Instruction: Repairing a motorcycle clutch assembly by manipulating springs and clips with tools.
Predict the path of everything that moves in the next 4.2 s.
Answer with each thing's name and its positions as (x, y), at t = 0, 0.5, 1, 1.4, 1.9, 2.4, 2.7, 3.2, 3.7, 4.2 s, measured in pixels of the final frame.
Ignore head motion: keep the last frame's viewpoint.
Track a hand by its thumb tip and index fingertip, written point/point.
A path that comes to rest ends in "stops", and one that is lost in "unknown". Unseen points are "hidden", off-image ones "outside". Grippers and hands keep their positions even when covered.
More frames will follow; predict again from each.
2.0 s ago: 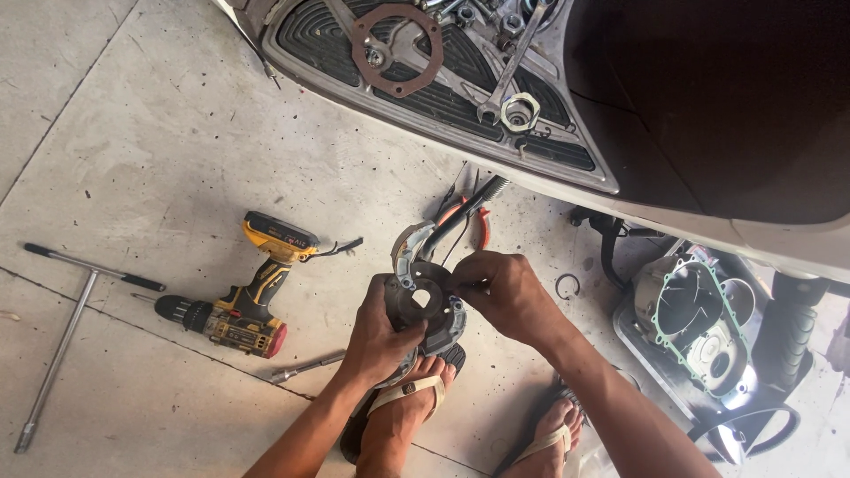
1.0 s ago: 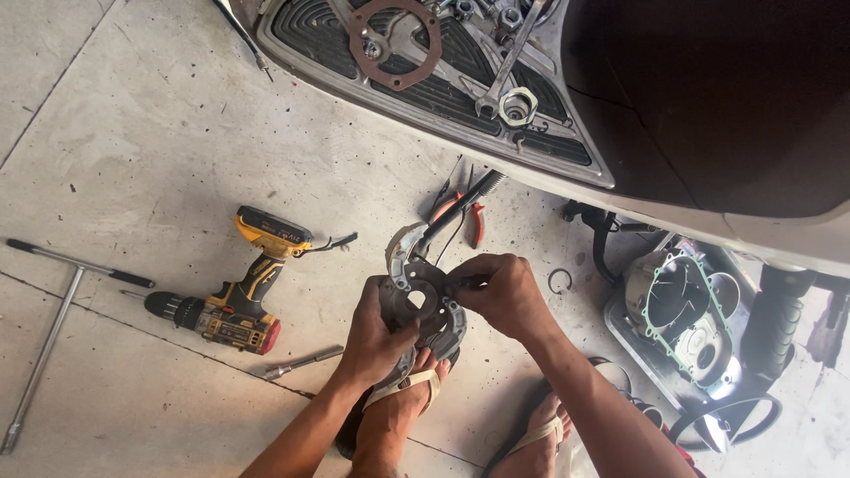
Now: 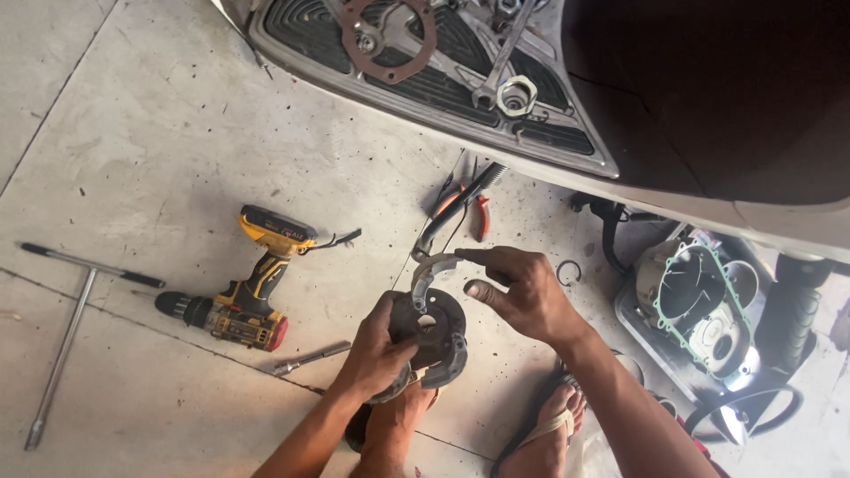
round metal clutch shoe assembly: (428, 332) (446, 354) (423, 334) (443, 346) (444, 337) (458, 341) (455, 342) (455, 340) (456, 352) (468, 378)
left hand: (423, 340)/(418, 308) (440, 334)/(438, 334) (409, 311)/(405, 304) (435, 321)/(432, 311) (434, 316)/(428, 303) (444, 336)/(436, 323) (450, 330)/(445, 317) (450, 329)/(442, 317) (443, 345)/(444, 327) (455, 369)/(453, 358)
right hand: (463, 294)/(467, 267) (499, 313)/(466, 280) (521, 343)/(481, 340) (557, 283)/(482, 254) (519, 268)/(511, 246) (469, 308)/(459, 291) (459, 308)/(453, 298) (456, 303)/(455, 295) (460, 317)/(452, 307) (485, 353)/(463, 326)

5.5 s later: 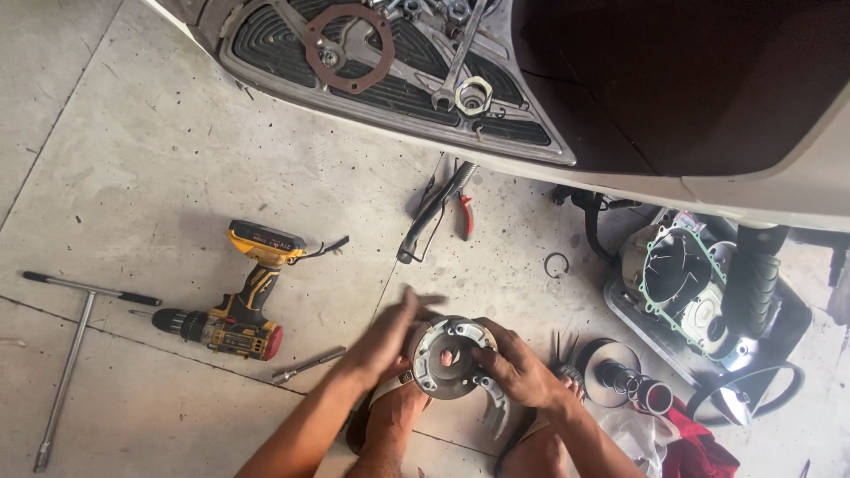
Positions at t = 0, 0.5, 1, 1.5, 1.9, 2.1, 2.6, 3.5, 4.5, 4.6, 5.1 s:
round metal clutch shoe assembly: (452, 358) (442, 366) (386, 321) (375, 304) (373, 301) (377, 303) (385, 309) (387, 309) (387, 312) (386, 309) (401, 309)
left hand: (404, 289)/(449, 299) (459, 296)/(475, 320) (387, 306)/(384, 291) (360, 292)/(372, 277) (358, 291)/(367, 277) (363, 291)/(369, 278) (371, 297)/(379, 284) (366, 300)/(377, 280) (356, 291)/(376, 273) (351, 289)/(370, 285) (371, 288)/(388, 287)
right hand: (476, 352)/(460, 344) (453, 352)/(444, 351) (442, 316)/(445, 288) (426, 347)/(430, 311) (418, 342)/(411, 326) (417, 342)/(414, 320) (417, 340)/(407, 326) (428, 345)/(432, 320) (491, 322)/(439, 282) (502, 331)/(454, 336) (502, 273)/(448, 251)

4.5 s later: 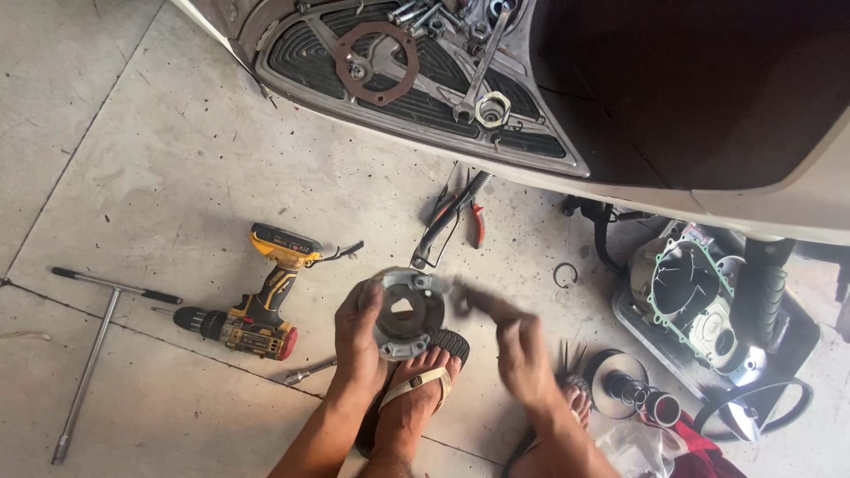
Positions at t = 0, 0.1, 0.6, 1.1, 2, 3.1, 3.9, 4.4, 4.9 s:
round metal clutch shoe assembly: (405, 312) (403, 310) (414, 308) (462, 281) (501, 311) stops
left hand: (377, 290)/(395, 275) (372, 288)/(390, 286) (391, 288)/(407, 288) (429, 243)/(411, 212) outside outside (282, 43)/(276, 20) outside unknown
right hand: (510, 323)/(458, 284) (519, 333)/(471, 338) (518, 277)/(466, 255) (470, 305)/(469, 290) (520, 308)/(531, 293) (473, 304)/(473, 290) (479, 305)/(478, 291) (499, 340)/(498, 318) outside

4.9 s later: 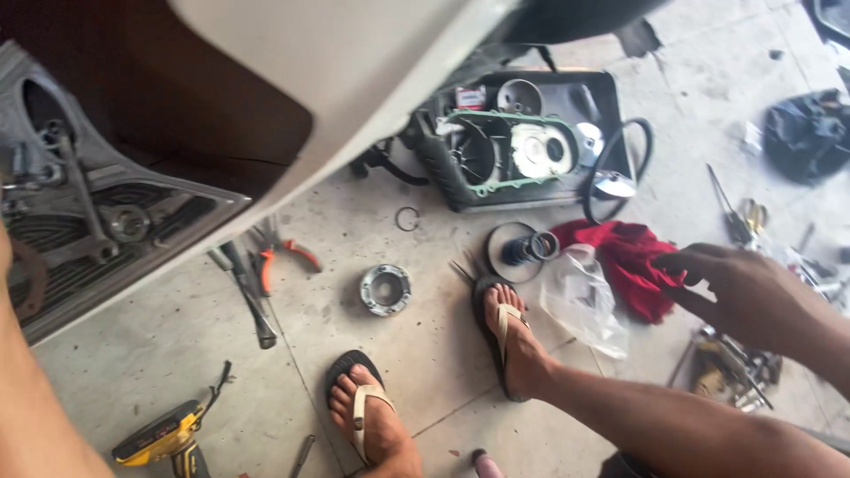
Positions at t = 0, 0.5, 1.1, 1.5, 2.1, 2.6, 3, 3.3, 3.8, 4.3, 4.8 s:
round metal clutch shoe assembly: (385, 289) (385, 289) (388, 289) (393, 289) (394, 294) (411, 300) (412, 305) (399, 298) stops
black-handled long-nose pliers: (473, 279) (473, 279) (473, 279) (473, 279) (473, 279) (473, 279) (473, 279) (488, 299) (481, 307) (466, 291) (428, 311)
right hand: (674, 297)/(648, 266) (445, 268)/(427, 248) (397, 281)/(394, 275) (397, 277)/(391, 273) (396, 274)/(396, 276) (417, 268)/(409, 255) (486, 316)/(495, 287) (489, 329)/(500, 300) (477, 312)/(490, 313) (479, 313)/(468, 308) (456, 323)/(434, 327)

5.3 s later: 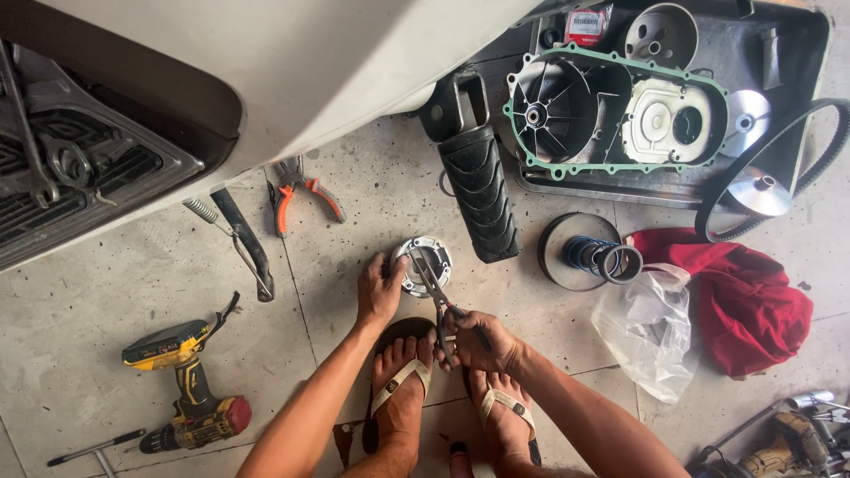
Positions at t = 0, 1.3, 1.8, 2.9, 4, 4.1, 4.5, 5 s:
black-handled long-nose pliers: (440, 303) (444, 302) (437, 313) (436, 311) (445, 312) (444, 310) (439, 310) (461, 309)
left hand: (408, 259)/(400, 271) (398, 256)/(405, 262) (389, 263)/(408, 265) (393, 264)/(400, 276) (403, 259)/(404, 280) stops
right hand: (462, 321)/(452, 325) (489, 340)/(448, 326) (482, 362)/(438, 344) (479, 362)/(451, 344) (482, 355)/(465, 346) (479, 353)/(461, 342) (468, 339)/(449, 332) (466, 333)/(464, 302)

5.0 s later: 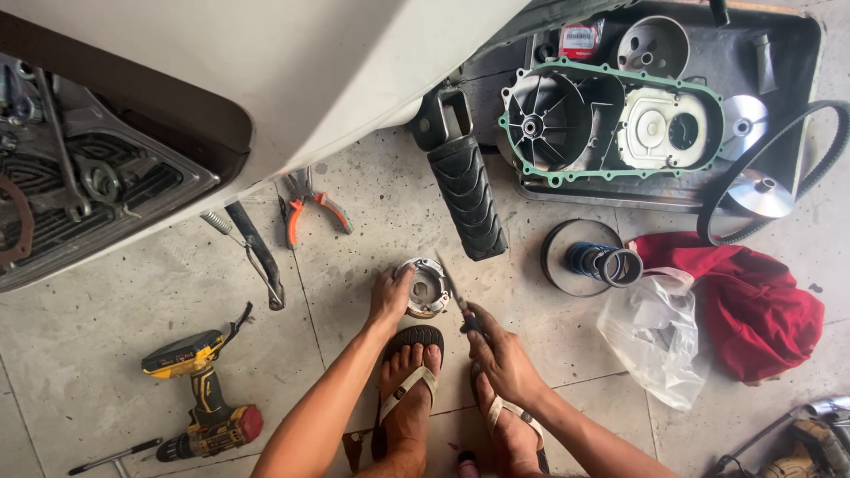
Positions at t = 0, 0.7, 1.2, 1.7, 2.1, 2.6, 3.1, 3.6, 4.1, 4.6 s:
round metal clutch shoe assembly: (422, 288) (425, 290) (425, 291) (425, 290) (424, 295) (426, 296) stops
black-handled long-nose pliers: (465, 311) (455, 308) (460, 304) (457, 300) (459, 301) (449, 322) (452, 323) (453, 324) (451, 323) (479, 327)
left hand: (410, 269)/(409, 278) (410, 269)/(413, 284) (408, 269)/(412, 289) (407, 267)/(412, 290) (404, 271)/(410, 295) (410, 276)/(414, 292) (415, 281)/(414, 300) (416, 279)/(415, 301) (418, 282)/(416, 305) (410, 278)/(414, 296)
right hand: (471, 335)/(469, 306) (469, 333)/(460, 303) (469, 329)/(461, 300) (466, 333)/(457, 298) (470, 331)/(463, 300) (482, 359)/(447, 342) (484, 351)/(449, 337) (481, 350)/(451, 341) (478, 339)/(451, 335) (485, 346)/(477, 332)

